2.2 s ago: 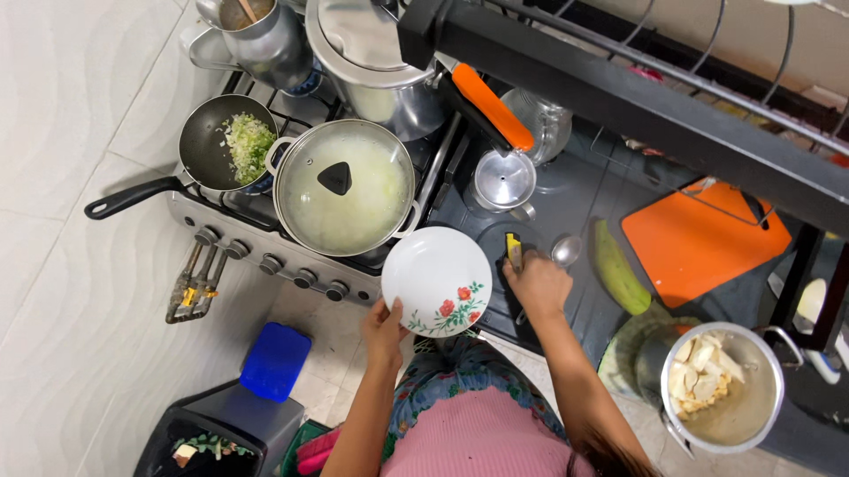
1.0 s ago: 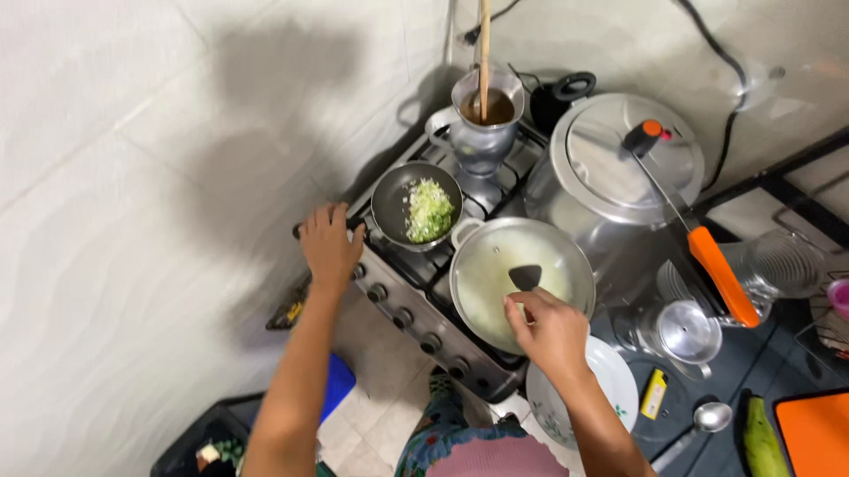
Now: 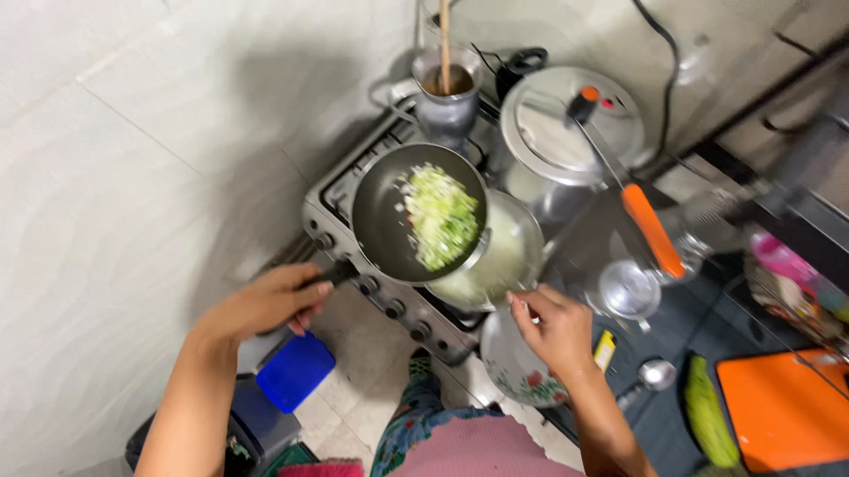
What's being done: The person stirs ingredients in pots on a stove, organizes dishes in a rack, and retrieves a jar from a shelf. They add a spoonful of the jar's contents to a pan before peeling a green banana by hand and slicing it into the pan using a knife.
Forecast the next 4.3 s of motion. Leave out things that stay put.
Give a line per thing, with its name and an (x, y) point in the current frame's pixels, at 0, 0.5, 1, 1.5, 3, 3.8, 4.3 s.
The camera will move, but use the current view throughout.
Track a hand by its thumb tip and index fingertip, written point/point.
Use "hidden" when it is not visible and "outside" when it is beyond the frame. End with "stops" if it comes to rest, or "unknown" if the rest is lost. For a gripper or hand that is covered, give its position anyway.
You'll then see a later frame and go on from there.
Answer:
small black frying pan: (419, 213) (529, 327) (527, 337) (515, 330) (538, 331) (523, 311) (540, 319)
chopped green onion: (440, 216) (550, 331) (543, 339) (529, 354) (543, 381) (567, 401) (567, 401)
left hand: (327, 287)/(322, 303) (464, 423)/(457, 434) (497, 441)/(483, 432) (497, 438)/(486, 437) (501, 432)/(485, 414) (495, 420)/(478, 405) (511, 429)/(494, 409)
right hand: (512, 298)/(513, 303) (623, 374)/(615, 371) (549, 380)/(554, 361) (507, 334)/(515, 321) (545, 332)/(544, 331) (540, 380)/(534, 367) (527, 314)/(533, 305)

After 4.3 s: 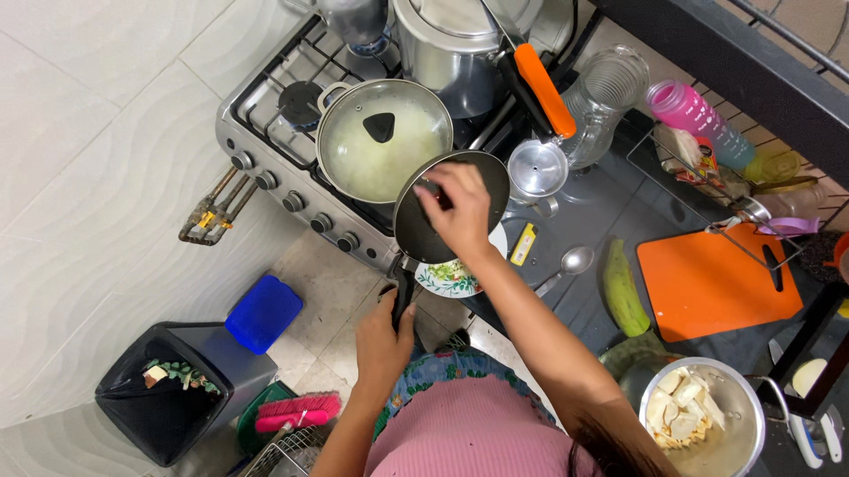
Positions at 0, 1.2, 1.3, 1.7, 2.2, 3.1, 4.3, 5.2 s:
left hand: (411, 304)/(399, 291) (404, 303)/(395, 285) (403, 303)/(395, 286) (412, 305)/(401, 282) (407, 303)/(397, 284) (406, 292)/(394, 276) (398, 295)/(388, 279) (392, 300)/(386, 280)
right hand: (417, 188)/(421, 177) (474, 227)/(446, 221) (487, 216)/(468, 188) (441, 232)/(446, 223) (457, 250)/(451, 246) (444, 240)/(442, 252) (431, 241)/(435, 209) (455, 243)/(457, 223)

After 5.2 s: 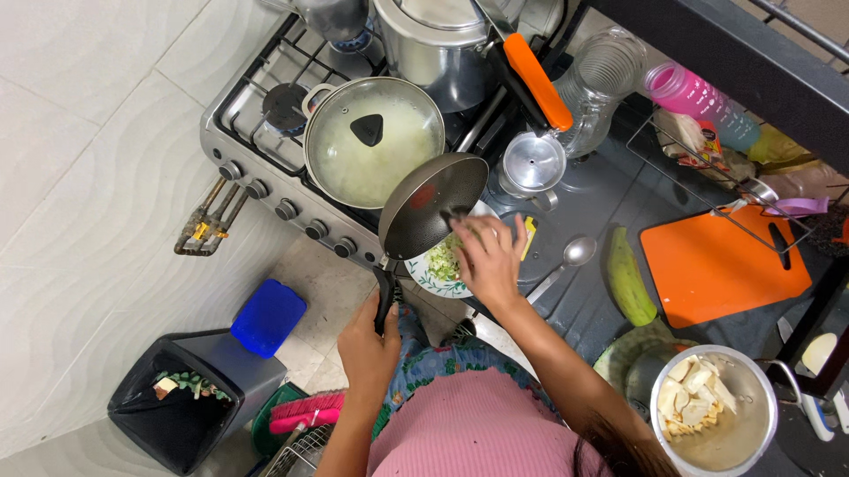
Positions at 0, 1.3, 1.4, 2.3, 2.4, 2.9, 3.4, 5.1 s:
small black frying pan: (432, 205) (279, 149) (251, 133) (259, 85) stops
left hand: (392, 308)/(384, 287) (306, 276)/(312, 270) (282, 259)/(280, 245) (192, 130)/(205, 137) (189, 125)/(203, 137) (116, 91)/(191, 128) (310, 250)/(319, 252) outside
right hand: (453, 244)/(453, 224) (466, 269)/(464, 231) (470, 262)/(465, 233) (311, 151)/(309, 149) (317, 153)/(314, 149) (335, 175)/(333, 168) (405, 242)/(408, 236) outside

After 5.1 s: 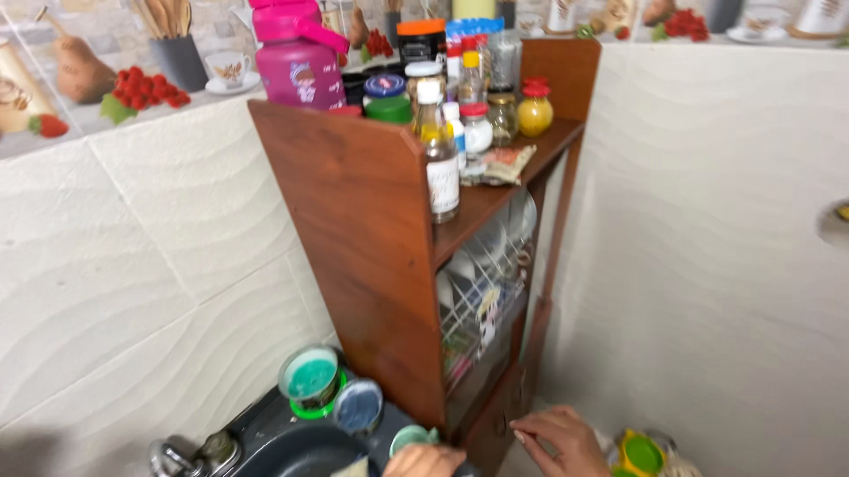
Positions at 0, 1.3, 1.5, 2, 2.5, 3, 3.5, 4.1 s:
glass jar of pale fat: hidden (399, 109) (400, 108) (413, 58) (568, 120) outside outside hidden
blue jar lid: (385, 85) (387, 80) (386, 79) outside (575, 56) (531, 464) outside hidden
left hand: (453, 460)/(468, 448) (393, 289)/(395, 278) (409, 285)/(408, 271) (463, 281)/(438, 254) (580, 249)/(530, 225) (563, 472)/outside outside unknown
right hand: (521, 432)/(512, 423) (404, 106)/(358, 76) (402, 108)/(363, 78) (402, 11)/outside (578, 76)/(542, 53) outside/(522, 459) outside unknown

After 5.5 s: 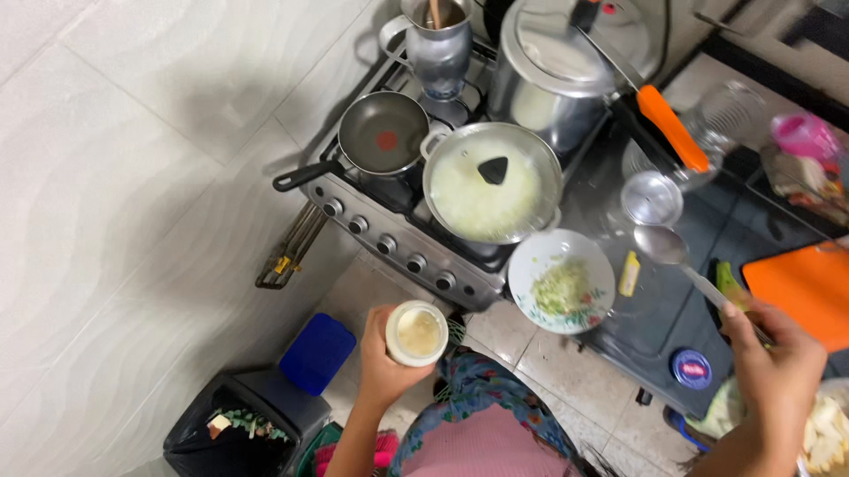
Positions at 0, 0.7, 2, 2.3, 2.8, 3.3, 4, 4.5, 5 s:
metal spoon: (692, 274) (307, 100) (323, 96) (304, 75) (320, 57) (355, 119) (369, 122) (316, 97) (272, 48)
glass jar of pale fat: (415, 334) (314, 139) (275, 55) (282, 62) (291, 72) (282, 69) (292, 81) (297, 89) (288, 83)
dollop of pale fat: hidden hidden hidden (253, 12) outside hidden hidden (286, 0) (286, 0)
left hand: (438, 351)/(410, 308) (325, 136)/(301, 106) (283, 53)/(261, 25) (293, 70)/(268, 28) (302, 96)/(282, 42) (291, 90)/(277, 37) (299, 102)/(287, 51) (305, 108)/(295, 59) (303, 98)/(290, 52)
right hand: (729, 304)/(739, 290) (317, 149)/(322, 140) (360, 107)/(340, 108) (334, 93)/(321, 95) (336, 98)/(336, 95) (352, 168)/(352, 150) (364, 170)/(370, 155) (329, 153)/(334, 143) (278, 86)/(286, 81)

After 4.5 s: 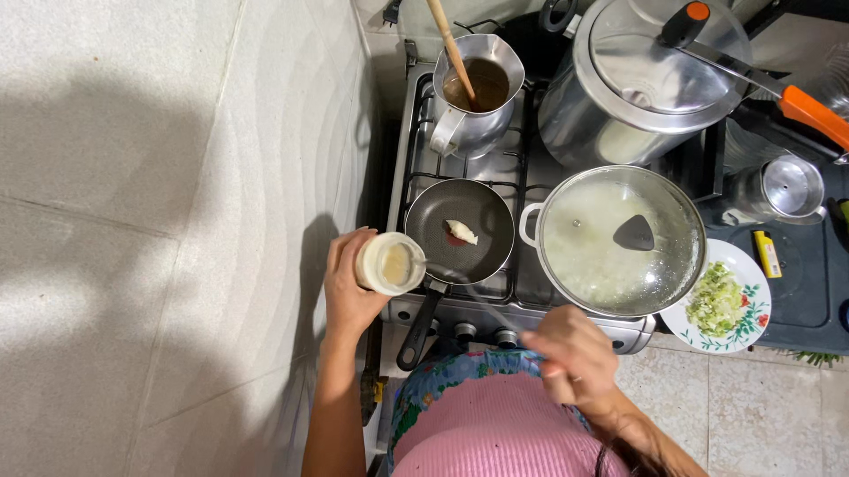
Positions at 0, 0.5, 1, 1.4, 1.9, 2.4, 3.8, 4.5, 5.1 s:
metal spoon: (475, 298) (446, 299) (431, 318) (462, 287) (456, 282) (472, 287) (443, 219) (457, 207) (499, 210)
glass jar of pale fat: (387, 264) (396, 276) (397, 277) (387, 267) (377, 257) (394, 269) (400, 304) (406, 277) (371, 235)
left hand: (401, 277)/(372, 234) (415, 280)/(385, 242) (408, 276)/(387, 243) (397, 265)/(367, 236) (379, 258)/(357, 229) (397, 281)/(380, 236) (367, 345)/(420, 301) (393, 325)/(426, 259) (388, 273)/(362, 209)
right hand: (542, 365)/(523, 340) (480, 343)/(469, 320) (467, 368)/(457, 348) (526, 281)/(499, 290) (510, 288)/(485, 287) (538, 290)/(507, 286) (459, 139)/(443, 184) (480, 127)/(471, 172) (563, 235)/(540, 232)

